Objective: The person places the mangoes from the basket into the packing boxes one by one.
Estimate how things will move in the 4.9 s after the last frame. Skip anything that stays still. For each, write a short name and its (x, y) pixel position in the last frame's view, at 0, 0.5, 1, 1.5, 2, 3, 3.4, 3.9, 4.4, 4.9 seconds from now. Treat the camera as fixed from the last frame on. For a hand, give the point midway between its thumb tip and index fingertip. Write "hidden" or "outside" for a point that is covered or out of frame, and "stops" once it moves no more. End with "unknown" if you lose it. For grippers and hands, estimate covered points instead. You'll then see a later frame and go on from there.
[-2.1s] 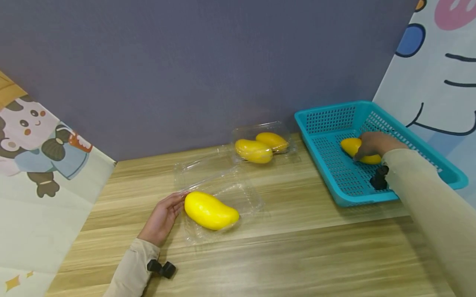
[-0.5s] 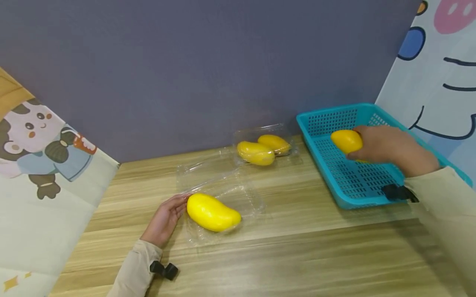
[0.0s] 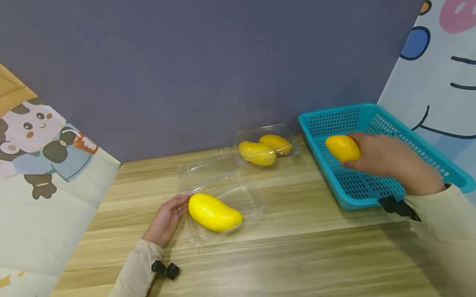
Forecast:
small orange-yellow mango: (347, 150) (342, 161) (334, 158) (325, 157) (308, 163) (248, 193) (237, 199) stops
right hand: (348, 152) (343, 159) (335, 157) (325, 158) (310, 165) (250, 193) (239, 200) (236, 200) (233, 198) (232, 196)

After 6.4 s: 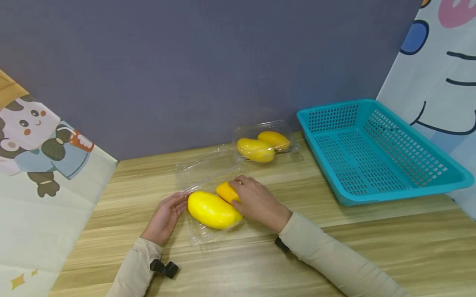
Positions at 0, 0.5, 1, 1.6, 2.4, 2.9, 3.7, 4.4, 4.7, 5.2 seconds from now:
clear plastic clamshell box: (221, 201) (220, 202) (218, 202) (214, 203) (214, 201) (210, 194) (210, 191) (213, 202) (215, 205) (215, 206)
left hand: (186, 195) (186, 196) (182, 196) (177, 197) (173, 192) (171, 190) (171, 187) (170, 188) (175, 191) (174, 202)
right hand: (232, 194) (234, 187) (240, 177) (238, 172) (238, 165) (236, 164) (238, 157) (243, 163) (243, 170) (247, 182)

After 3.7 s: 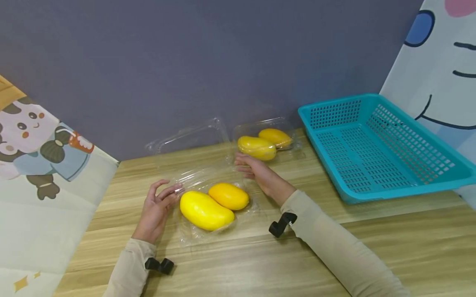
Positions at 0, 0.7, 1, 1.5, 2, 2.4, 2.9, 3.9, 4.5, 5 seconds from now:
small orange-yellow mango: (228, 196) (228, 196) (228, 196) (228, 196) (228, 196) (228, 196) (222, 185) stops
clear plastic clamshell box: (211, 191) (214, 202) (216, 205) (216, 206) (215, 206) (215, 205) (208, 193) (207, 188) stops
large yellow mango: (205, 211) (205, 211) (205, 211) (205, 211) (205, 211) (205, 211) (200, 199) (198, 194) stops
left hand: (172, 188) (171, 189) (175, 191) (175, 202) (179, 235) (182, 239) (177, 223) stops
right hand: (239, 156) (244, 162) (243, 169) (248, 181) (259, 202) (258, 206) (248, 196) stops

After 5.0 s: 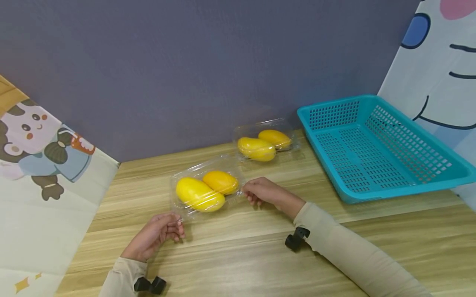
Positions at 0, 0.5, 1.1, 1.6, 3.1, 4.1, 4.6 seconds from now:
small orange-yellow mango: (220, 182) (220, 182) (220, 182) (220, 182) (218, 178) (216, 160) (216, 153)
clear plastic clamshell box: (207, 189) (207, 189) (207, 189) (207, 188) (206, 183) (204, 163) (205, 155)
large yellow mango: (199, 196) (199, 196) (199, 196) (199, 196) (198, 190) (195, 167) (196, 160)
left hand: (182, 223) (182, 222) (180, 220) (181, 219) (192, 212) (187, 180) (189, 171)
right hand: (246, 195) (246, 195) (244, 195) (244, 195) (223, 198) (216, 177) (216, 169)

